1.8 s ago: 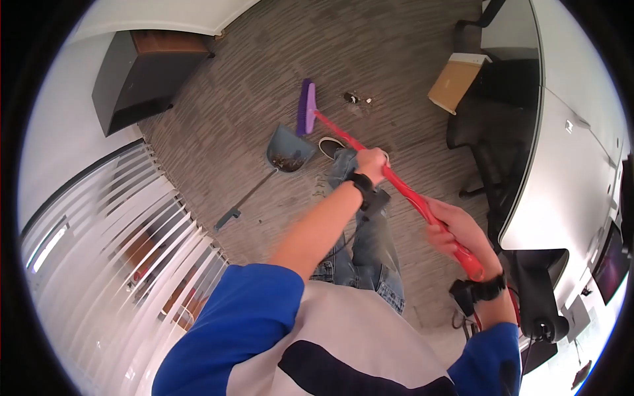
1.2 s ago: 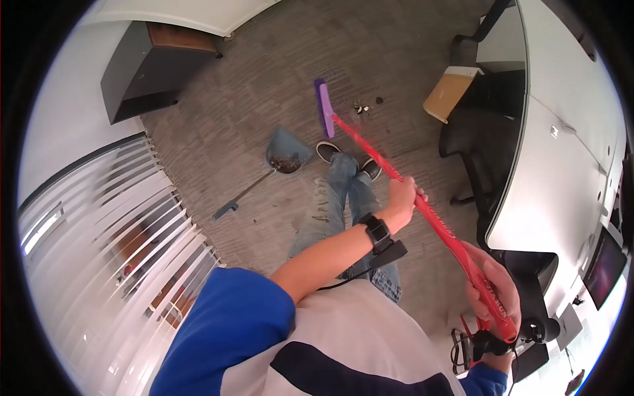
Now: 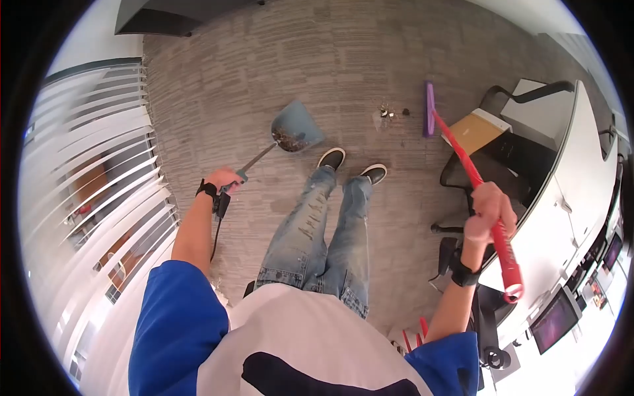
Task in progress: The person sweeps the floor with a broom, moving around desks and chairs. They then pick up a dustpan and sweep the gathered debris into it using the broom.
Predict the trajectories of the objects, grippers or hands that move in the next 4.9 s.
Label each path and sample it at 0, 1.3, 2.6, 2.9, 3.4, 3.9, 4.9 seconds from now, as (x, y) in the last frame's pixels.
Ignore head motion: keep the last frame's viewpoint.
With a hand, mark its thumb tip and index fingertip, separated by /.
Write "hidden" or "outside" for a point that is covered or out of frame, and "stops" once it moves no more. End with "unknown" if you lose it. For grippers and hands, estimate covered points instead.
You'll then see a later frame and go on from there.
red-handled broom with purple head: (468, 164) (457, 143) (429, 163) (420, 164) (371, 182) (382, 189) (392, 191)
blue-gray long-handled dustpan: (293, 132) (335, 111) (345, 123) stops
left hand: (243, 175)/(238, 184) (330, 150)/(327, 155) (404, 163)/(397, 181) (425, 200)/(428, 202) (375, 244)/(378, 241) (371, 254)/(377, 253) (396, 226)/(398, 230)
right hand: (495, 198)/(487, 211) (455, 138)/(457, 141) (430, 144)/(428, 146) (418, 143)/(415, 143) (371, 154)/(368, 154) (389, 155)/(387, 157) (399, 157)/(397, 158)

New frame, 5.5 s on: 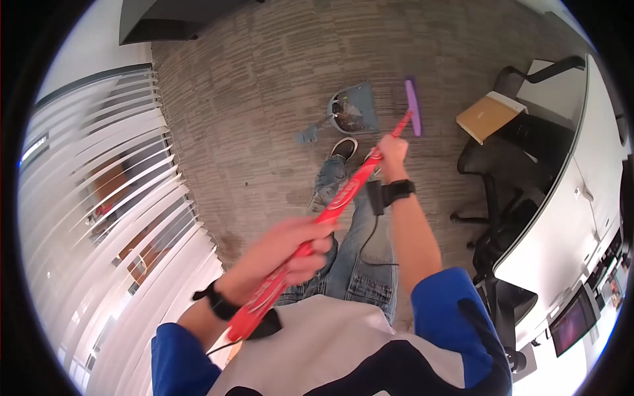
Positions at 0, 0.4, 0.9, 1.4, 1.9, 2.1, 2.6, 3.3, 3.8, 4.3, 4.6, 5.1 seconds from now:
red-handled broom with purple head: (363, 173) (327, 170) (365, 163) (394, 170) (448, 192) (455, 190) (419, 166) (321, 168) (376, 147) (397, 163) (413, 173) (394, 163)
blue-gray long-handled dustpan: (350, 110) (350, 110) (350, 110) (350, 110) (346, 110) (337, 109) (278, 113) (279, 124) stops
left hand: (329, 226)/(340, 230) (299, 218)/(311, 221) (329, 211)/(341, 217) (259, 167)/(262, 173) (316, 139)/(315, 142) (274, 154)/(274, 157) (211, 174)/(210, 175) (323, 136)/(330, 151) (375, 135)/(374, 135) (393, 153)/(393, 154) (406, 164)/(406, 164) (383, 145)/(381, 148)
right hand: (384, 137)/(380, 139) (347, 133)/(345, 136) (381, 132)/(376, 135) (393, 142)/(390, 149) (450, 173)/(450, 174) (456, 174)/(455, 173) (414, 144)/(405, 145) (337, 222)/(328, 221) (453, 262)/(425, 274) (488, 299)/(460, 312) (476, 298)/(449, 307) (487, 296)/(461, 304)

